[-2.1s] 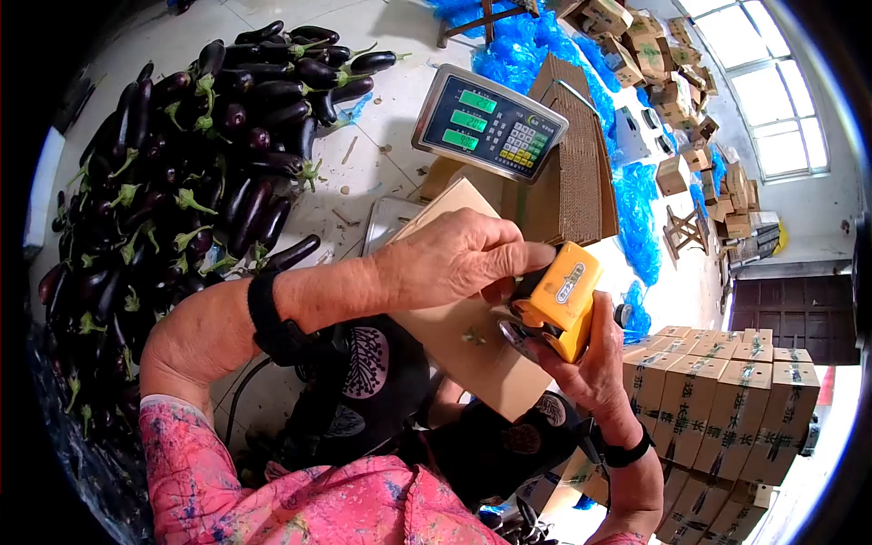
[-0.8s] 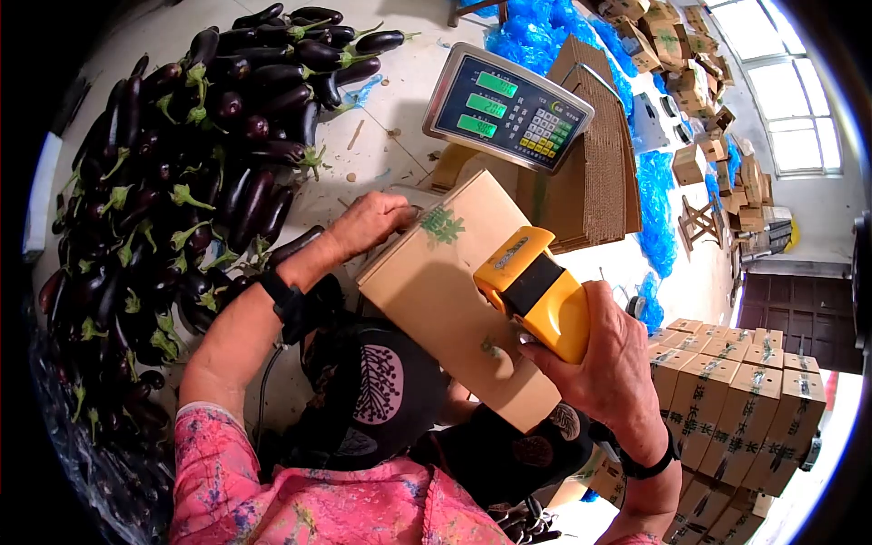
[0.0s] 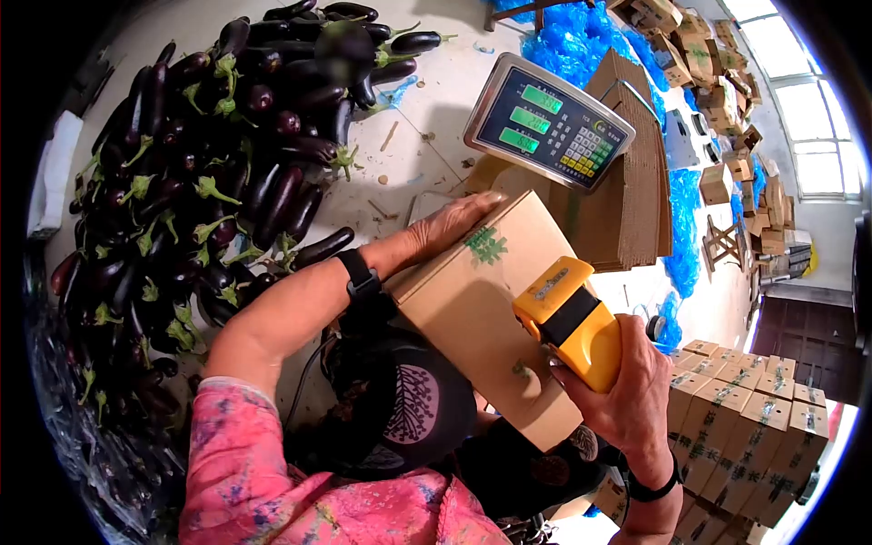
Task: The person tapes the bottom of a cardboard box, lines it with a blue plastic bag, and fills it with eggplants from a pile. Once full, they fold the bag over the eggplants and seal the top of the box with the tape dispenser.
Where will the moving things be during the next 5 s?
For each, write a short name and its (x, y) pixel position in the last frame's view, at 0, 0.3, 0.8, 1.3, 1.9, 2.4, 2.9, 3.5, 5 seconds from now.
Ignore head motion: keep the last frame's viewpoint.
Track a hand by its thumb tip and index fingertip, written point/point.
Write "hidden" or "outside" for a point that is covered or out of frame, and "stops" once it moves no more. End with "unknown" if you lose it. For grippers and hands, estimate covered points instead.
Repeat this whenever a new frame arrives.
yellow tape dispenser: (570, 323) (559, 318) (547, 318) (598, 413) (560, 390) (540, 385) (540, 368) (525, 352) hidden
cardboard box with green print: (484, 311) (488, 311) (522, 356) (572, 373) (590, 377) (587, 379) (582, 373) (581, 370) (564, 413)
left hand: (494, 222)/(504, 211) (490, 200)/(492, 198) (544, 237)/(544, 192) (545, 224)/(549, 189) (559, 228)/(551, 191) (560, 228)/(556, 191) (560, 228)/(554, 193) (562, 223)/(562, 189) (417, 219)/(405, 211)
right hand: (562, 373)/(610, 336) (565, 372)/(610, 336) (583, 401)/(624, 362) (612, 457)/(640, 440) (572, 421)/(598, 395) (573, 426)/(589, 415) (576, 408)/(587, 391) (554, 386)/(564, 369) (653, 378)/(645, 343)

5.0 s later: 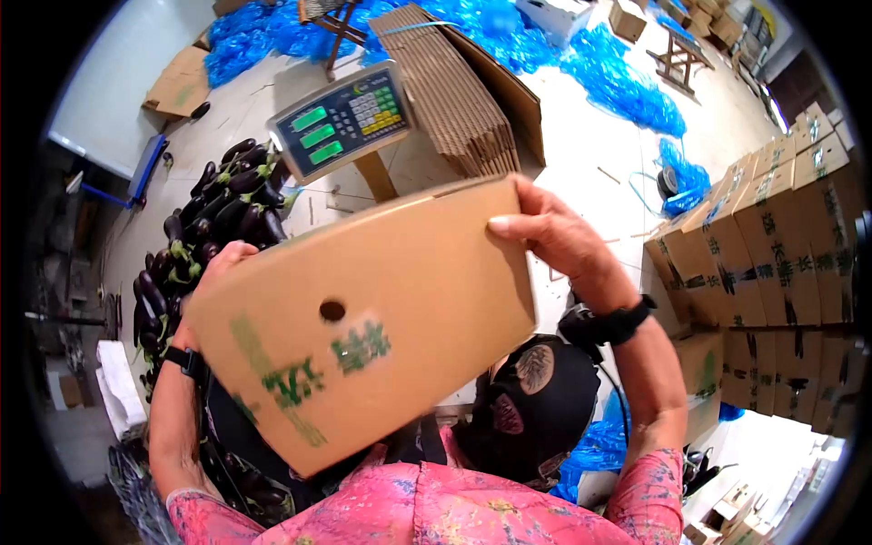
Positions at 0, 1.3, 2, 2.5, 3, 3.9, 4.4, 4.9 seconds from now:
cardboard box with green print: (365, 320) (371, 308) (408, 312) (411, 299) stops
blue plastic bag: hidden (540, 352) (540, 352) (540, 352) (540, 352) (615, 410) (559, 413) (328, 412)
left hand: (251, 258)/(258, 257) (318, 266)/(325, 237) (358, 277)/(359, 268) (322, 284)/(329, 284) (271, 267)/(276, 263) (485, 402)/(502, 337) (464, 528)/(493, 482) (179, 452)/(187, 383)
right hand: (496, 223)/(474, 198) (424, 277)/(466, 229) (445, 243)/(433, 256) (544, 247)/(553, 246) (590, 440)/(593, 447) (662, 401)/(652, 391) (762, 303)/(743, 282) (387, 329)/(400, 307)

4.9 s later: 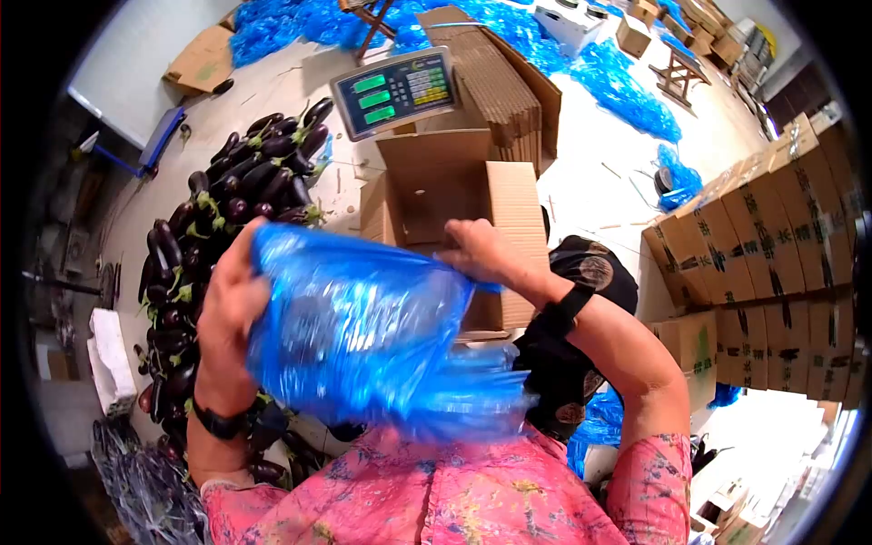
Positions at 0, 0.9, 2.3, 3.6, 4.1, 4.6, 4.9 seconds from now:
blue plastic bag: (375, 334) (437, 229) (492, 255) hidden hidden hidden (441, 253)
left hand: (263, 285)/(288, 226) (379, 202)/(401, 192) (471, 280)/(479, 240) unknown
right hand: (440, 254)/(451, 239) (471, 275)/(481, 238) (528, 207)/(511, 183) unknown

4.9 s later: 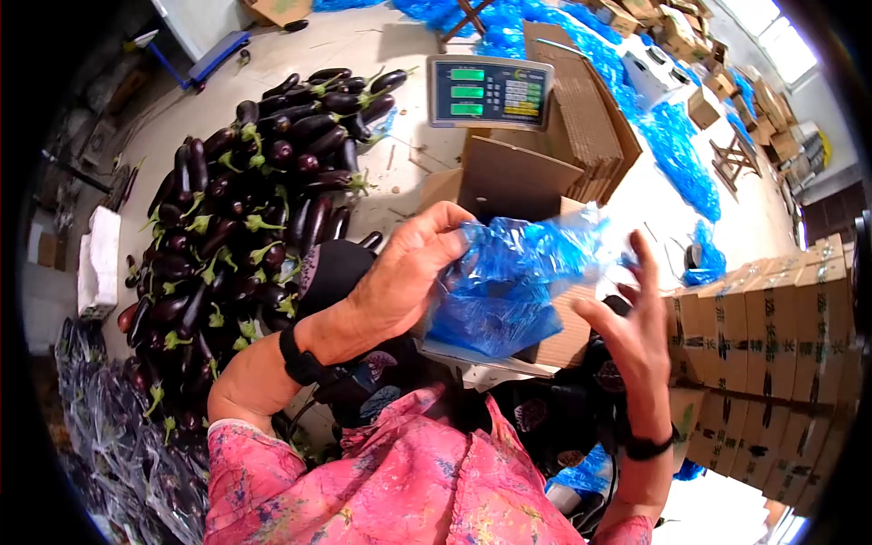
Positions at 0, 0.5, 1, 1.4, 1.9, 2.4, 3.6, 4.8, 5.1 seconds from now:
blue plastic bag: (511, 279) (525, 275) (512, 218) (520, 198) (502, 229) (503, 209) (522, 261) stops
left hand: (472, 234)/(481, 229) (425, 219)/(438, 220) (371, 112)/(374, 115) (397, 132)/(397, 136) (383, 228)/(381, 229) (383, 159)/(387, 150) (422, 313)/(418, 306) (417, 253)/(423, 209) (468, 327)/(475, 282)
right hand: (582, 294)/(637, 235) (623, 224)/(603, 215) (679, 229)/(671, 223) (663, 193)/(652, 195) (612, 250)/(606, 257) (614, 248)/(619, 239) (588, 336)/(593, 304) (603, 241)/(587, 258) (633, 223)/(608, 230)

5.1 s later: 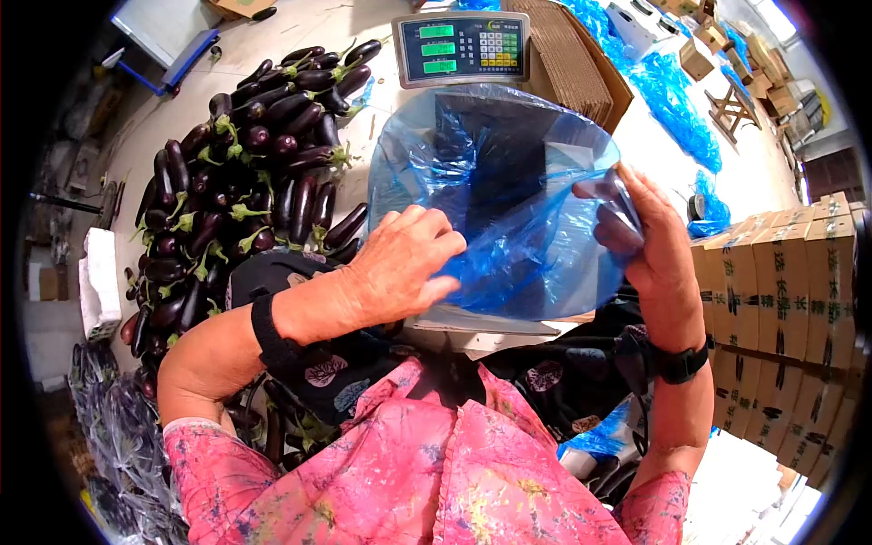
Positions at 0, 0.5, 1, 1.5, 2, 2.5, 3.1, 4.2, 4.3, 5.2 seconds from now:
cardboard box with green print: (490, 218) (490, 218) (490, 218) (490, 218) (483, 219) (470, 224) (467, 232) (448, 192) stops
blue plastic bag: (501, 207) (496, 242) (472, 238) (489, 227) (468, 209) (430, 204) (398, 181) (448, 196) stops
long reddish-purple eggplant: (302, 207) (302, 207) (302, 207) (302, 207) (302, 207) (302, 207) (302, 207) (302, 207) (303, 202) (476, 195)
left hand: (453, 292)/(456, 241) (442, 345)/(434, 337) (402, 367)/(417, 345) (309, 247)/(326, 222) (370, 239)/(368, 209) (376, 240)/(387, 238) (377, 245)/(389, 241) (310, 231)/(291, 224) (303, 220)/(296, 223) (294, 202)/(279, 194)
right hand: (626, 162)/(598, 172) (607, 315)/(595, 338) (557, 355)/(558, 353) (579, 353)/(584, 342) (493, 286)/(499, 257) (440, 286)/(441, 274) (542, 232)/(557, 196) (488, 267)/(483, 263) (495, 266)/(490, 264) (460, 165)/(472, 184)

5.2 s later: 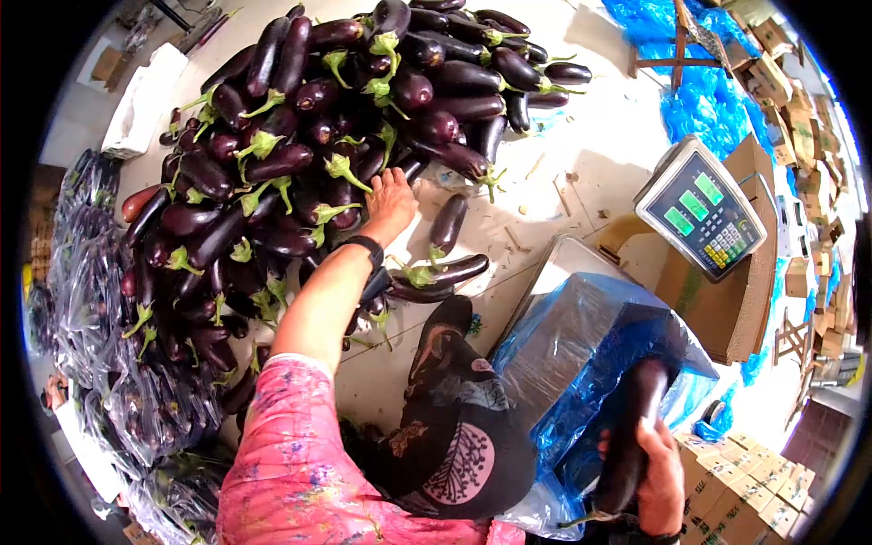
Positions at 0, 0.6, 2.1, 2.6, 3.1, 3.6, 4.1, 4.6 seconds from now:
long dark eggplant: (406, 169) (425, 200) hidden hidden hidden hidden hidden hidden
short purple eggplant: (448, 222) (448, 222) (448, 222) (434, 208) (427, 222) stops
slender dark eggplant: (458, 270) (458, 270) (468, 269) (427, 226) (415, 252) stops
thin dark eggplant: hidden hidden hidden hidden (353, 262) (353, 262) (363, 277) (372, 259)
left hand: (408, 194)/(396, 172) (426, 210)/(410, 200) (439, 291)/(451, 261) (402, 232)/(400, 208) (386, 288)/(391, 262) (376, 279)/(384, 264) (383, 304)/(368, 277) (379, 286)/(365, 256)
right hand: (651, 418)/(633, 407) (545, 361)/(540, 350) (565, 364)/(576, 351) (574, 372)/(574, 357) (577, 367)/(576, 353) (577, 366)/(571, 353) (572, 373)/(568, 356) (578, 364)/(571, 352)

